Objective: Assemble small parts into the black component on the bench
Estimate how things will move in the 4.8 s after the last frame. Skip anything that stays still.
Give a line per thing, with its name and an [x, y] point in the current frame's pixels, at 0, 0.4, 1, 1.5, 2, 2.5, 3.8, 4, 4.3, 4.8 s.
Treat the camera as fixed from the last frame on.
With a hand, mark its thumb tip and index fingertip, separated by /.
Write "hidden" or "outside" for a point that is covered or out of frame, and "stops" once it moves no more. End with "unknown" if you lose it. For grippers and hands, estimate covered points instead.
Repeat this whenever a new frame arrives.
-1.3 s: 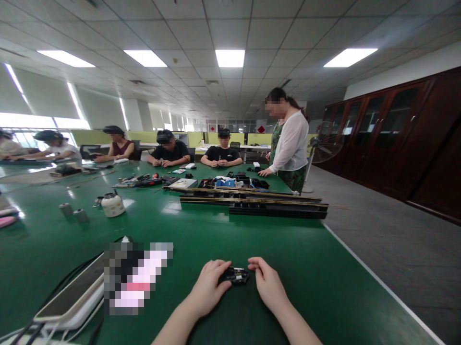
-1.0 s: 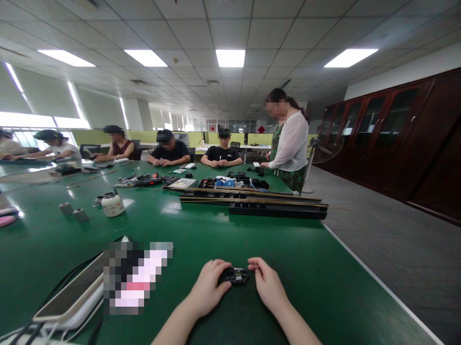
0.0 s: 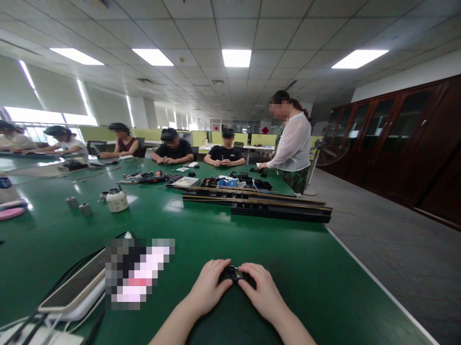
small gray scroll wheel: [237, 270] [236, 272] [237, 271] [245, 267] [250, 263] [253, 261] [256, 259] stops
right hand: [241, 280]/[237, 271] [241, 283]/[238, 276] [243, 280]/[240, 273] [247, 271]/[245, 267] [250, 267]/[251, 263] [254, 263]/[254, 259] [259, 260]/[258, 257] unknown

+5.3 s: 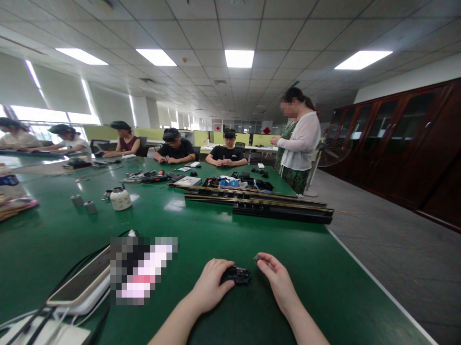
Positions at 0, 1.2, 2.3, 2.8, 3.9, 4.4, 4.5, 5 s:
small gray scroll wheel: [256, 258] [256, 259] [240, 270] stops
right hand: [259, 261]/[258, 255] [257, 263]/[256, 255] [246, 287]/[240, 271] [248, 287]/[243, 264] [254, 276]/[247, 261] stops

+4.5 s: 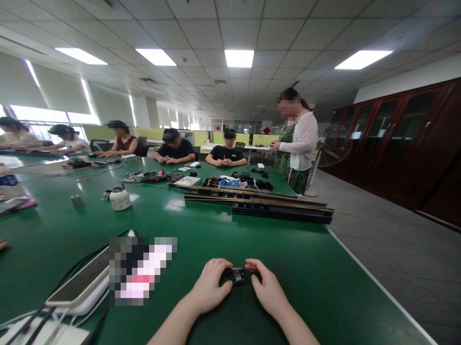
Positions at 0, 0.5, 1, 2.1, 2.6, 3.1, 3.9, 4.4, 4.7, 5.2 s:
small gray scroll wheel: [237, 271] [237, 270] [237, 275] [237, 275] [237, 274] [245, 272] [254, 261] [258, 258] stops
right hand: [253, 276]/[245, 263] [253, 276]/[245, 263] [253, 274]/[245, 267] [241, 290]/[239, 282] [241, 289]/[238, 283] [245, 277]/[245, 273] [255, 262]/[254, 256] [261, 259]/[259, 254] [263, 258]/[260, 253] [265, 256]/[262, 253]

